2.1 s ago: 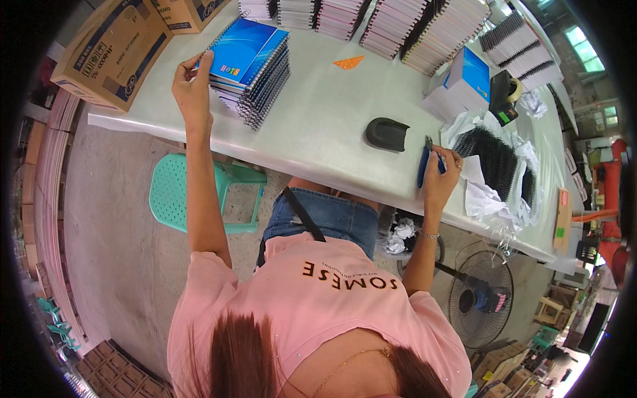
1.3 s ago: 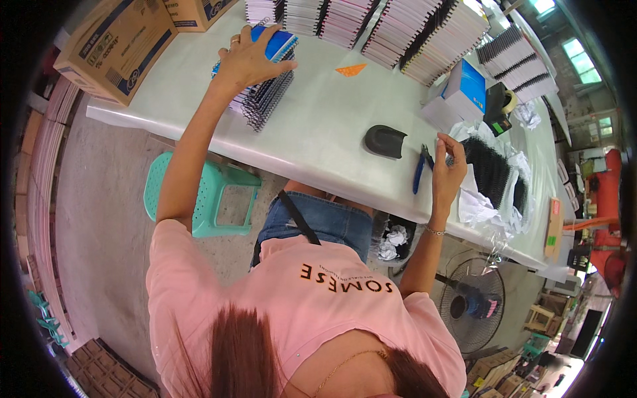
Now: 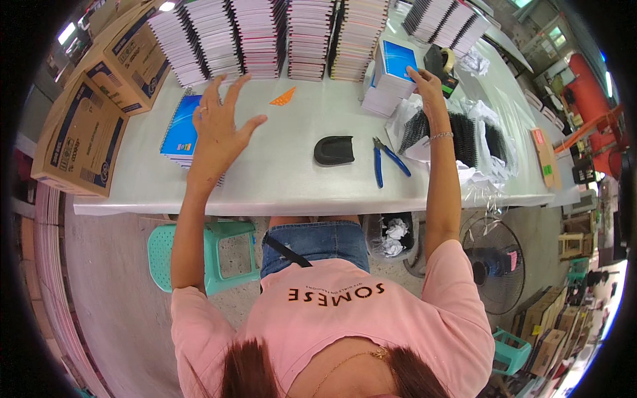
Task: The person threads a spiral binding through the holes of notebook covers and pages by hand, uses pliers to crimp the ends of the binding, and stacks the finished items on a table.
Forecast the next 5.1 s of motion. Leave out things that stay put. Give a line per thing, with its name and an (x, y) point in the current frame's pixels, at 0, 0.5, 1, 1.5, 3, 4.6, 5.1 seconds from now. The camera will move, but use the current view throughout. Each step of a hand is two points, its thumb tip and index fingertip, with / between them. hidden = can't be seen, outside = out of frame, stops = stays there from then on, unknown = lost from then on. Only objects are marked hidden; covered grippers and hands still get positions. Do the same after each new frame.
black rubber heel-shaped pad: (334, 150) (334, 150) (334, 150) (334, 150) (334, 150) (334, 148) (330, 163)
blue notebook: (400, 61) (421, 65) (331, 128) (287, 170) (292, 165) (290, 164) (286, 167)
black spiral binding coil: hidden hidden hidden hidden (348, 161) (353, 176) (340, 193)
left hand: (261, 118)/(246, 77) (346, 124)/(337, 83) (315, 121)/(314, 110) (275, 167)/(282, 157) (322, 166)/(302, 156) (307, 167)/(277, 151) (300, 173)/(273, 151)
right hand: (406, 67)/(406, 71) (419, 77)/(424, 72) (465, 117)/(467, 115) (483, 139)/(487, 139) (341, 166)/(340, 155) (343, 146)/(338, 137) (347, 183)/(342, 169)

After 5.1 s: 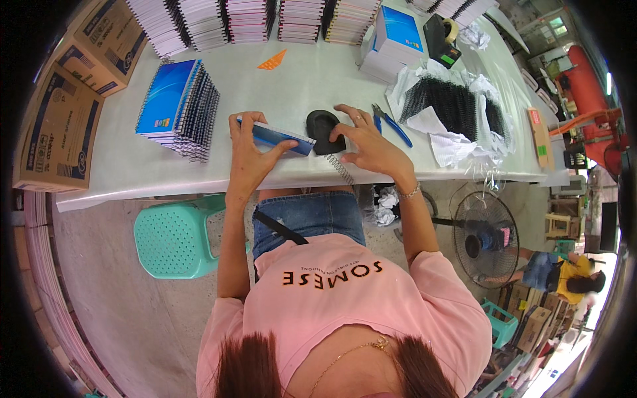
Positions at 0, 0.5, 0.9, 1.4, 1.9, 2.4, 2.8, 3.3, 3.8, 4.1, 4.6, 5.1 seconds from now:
black rubber heel-shaped pad: (324, 131) (321, 130) (323, 132) (327, 130) (332, 122) (312, 131) (309, 123) (325, 110) stops
blue notebook: (278, 137) (269, 136) (276, 140) (283, 142) (288, 142) (294, 144) (295, 146) (303, 131) (304, 131) (303, 132) (303, 135) (302, 130)
black spiral binding coil: (337, 165) (338, 157) (346, 159) (335, 156) (322, 151) (325, 151) (306, 144) (306, 118) (309, 121) (310, 122) (308, 123) (307, 114)
left hand: (292, 144)/(263, 121) (286, 140)/(255, 119) (293, 145)/(264, 123) (294, 147)/(263, 116) (297, 149)/(262, 108) (291, 146)/(275, 122) (292, 147)/(279, 121) (289, 130)/(278, 118) (286, 128)/(279, 121) (285, 130)/(279, 121) (283, 127)/(274, 113) (283, 125)/(278, 112)
right hand: (343, 153)/(339, 138) (331, 155)/(332, 135) (336, 144)/(330, 138) (338, 143)/(339, 133) (330, 145)/(334, 133) (326, 143)/(322, 131) (320, 134)/(321, 128) (349, 122)/(362, 97) (363, 129)/(374, 108) (346, 122)/(348, 109) (366, 144)/(388, 124) (393, 133)/(398, 120)

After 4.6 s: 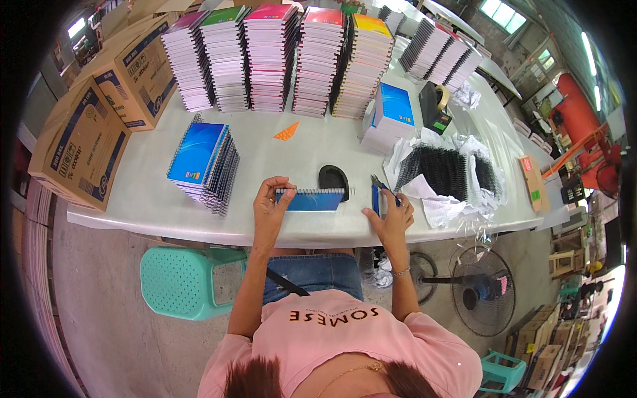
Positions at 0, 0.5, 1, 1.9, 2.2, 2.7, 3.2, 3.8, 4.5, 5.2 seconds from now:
blue-handled pliers: (380, 194) (392, 193) (376, 200) (356, 206) (355, 218) (327, 231) (306, 232) (300, 232) (314, 233) (386, 200)
blue notebook: (311, 201) (310, 196) (309, 203) (318, 200) (315, 207) (316, 205) (316, 206) (317, 206) (310, 206) (180, 135)
black spiral binding coil: (316, 191) (315, 183) (310, 188) (323, 190) (319, 196) (319, 195) (318, 196) (319, 194) (310, 191) (193, 120)
left hand: (294, 193)/(287, 180) (294, 191)/(291, 179) (294, 201)/(288, 184) (310, 201)/(306, 190) (307, 207)/(302, 198) (307, 204)/(302, 194) (304, 207)/(302, 194) (299, 212)/(301, 198) (291, 208)/(289, 195) (167, 94)/(176, 80)
right hand: (366, 210)/(386, 191) (389, 200)/(394, 187) (397, 203)/(369, 189) (372, 208)/(353, 197) (370, 218)/(353, 209) (325, 252)/(328, 223) (307, 255)/(316, 216) (303, 252)/(311, 216) (327, 242)/(317, 229) (389, 203)/(393, 195)

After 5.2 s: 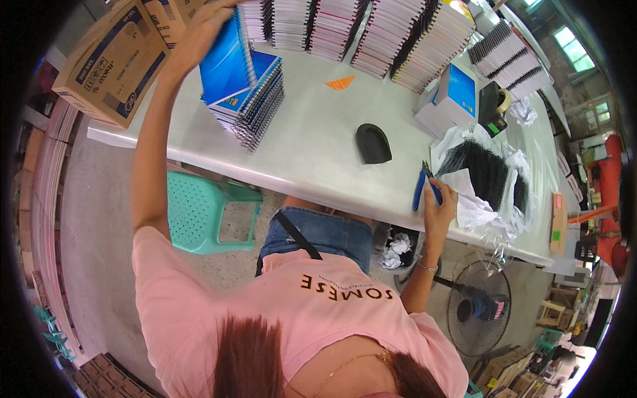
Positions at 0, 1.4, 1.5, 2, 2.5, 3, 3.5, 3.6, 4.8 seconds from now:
black rubber heel-shaped pad: (373, 143) (373, 143) (373, 143) (374, 145) (400, 124) stops
blue notebook: (226, 58) (241, 75) (244, 69) (241, 77) stops
blue notebook: (462, 90) (462, 90) (462, 90) (462, 90) (465, 90) (471, 92) (465, 116) (456, 121) (361, 151)
black spiral binding coil: (245, 45) hidden hidden (223, 68) stops
left hand: (221, 14)/(234, 3) (265, 95)/(259, 44) (265, 95)/(258, 43) (359, 174)/(366, 146) (398, 159)/(406, 138) (404, 155)/(413, 134) (434, 106)/(431, 87) (424, 113)/(422, 96) (377, 169)/(357, 143)
right hand: (426, 187)/(432, 180) (480, 130)/(477, 125) (484, 109)/(483, 105) (459, 95)/(462, 99) (462, 95)/(464, 99) (468, 98)/(471, 102) (441, 128)/(448, 121) (476, 141)/(476, 135) (476, 167)/(471, 156)

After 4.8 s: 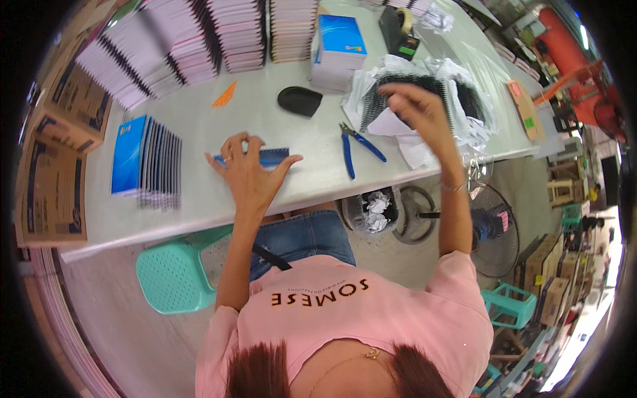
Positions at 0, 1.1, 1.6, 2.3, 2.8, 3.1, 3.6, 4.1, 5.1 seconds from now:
black rubber heel-shaped pad: (300, 101) (300, 101) (300, 101) (294, 119) (291, 134) (290, 160) (295, 142) (299, 142) (280, 174)
blue notebook: (257, 158) (254, 155) (254, 155) (247, 163) (248, 170) (249, 171) (252, 171) (255, 172) (257, 175)
black spiral binding coil: (398, 99) (299, 140) (298, 135) (309, 157) (311, 172) (312, 176) (317, 173) (312, 175) (312, 180)
left hand: (293, 158)/(261, 146) (292, 147)/(264, 139) (274, 145)/(251, 133) (261, 161)/(234, 148) (262, 168)/(235, 152) (263, 170)/(236, 152) (264, 170)/(238, 152) (268, 171)/(241, 151) (274, 176)/(241, 139)
right hand: (393, 102)/(384, 93) (300, 139)/(301, 139) (290, 141)/(292, 138) (311, 141)/(305, 123) (316, 137)/(314, 134) (310, 169)/(315, 159) (314, 158)/(312, 151) (305, 164)/(306, 145) (311, 186)/(298, 173)

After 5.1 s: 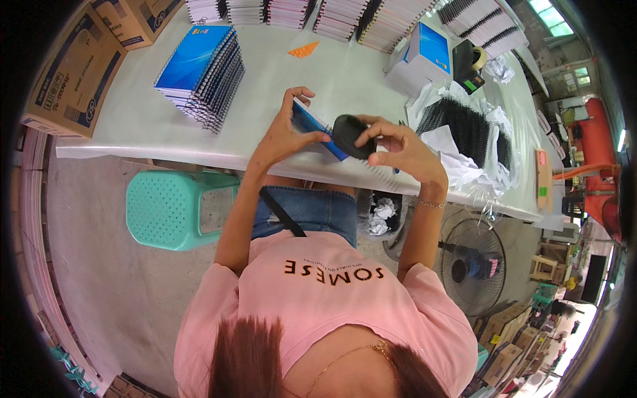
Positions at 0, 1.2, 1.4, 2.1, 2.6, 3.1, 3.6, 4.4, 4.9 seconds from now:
blue-handled pliers: (400, 158) (400, 158) (400, 158) (402, 138) (410, 152) (316, 148) (319, 162) (390, 128) (392, 130)
black rubber heel-shaped pad: (353, 136) (359, 109) (339, 117) (349, 106) stops
blue notebook: (318, 130) (327, 134) (327, 135) (338, 125) (339, 128) (341, 129) (339, 127) (191, 44) (191, 55)
black spiral binding coil: (362, 157) (341, 139) (340, 140) (346, 116) (350, 121) (348, 118) (342, 113) (170, 29) (170, 50)
left hand: (328, 140)/(310, 92) (324, 141)/(316, 102) (325, 138)/(318, 98) (325, 119)/(319, 104) (323, 121)/(324, 110) (307, 127)/(321, 113) (306, 129)/(320, 112) (164, 46)/(161, 45) (162, 67)/(160, 73)
right hand: (376, 159)/(363, 144) (350, 130)/(349, 121) (347, 130)/(343, 122) (386, 142)/(407, 125) (391, 154)/(421, 134) (312, 176)/(331, 136) (318, 177)/(322, 147) (383, 140)/(394, 123) (406, 120)/(410, 110)

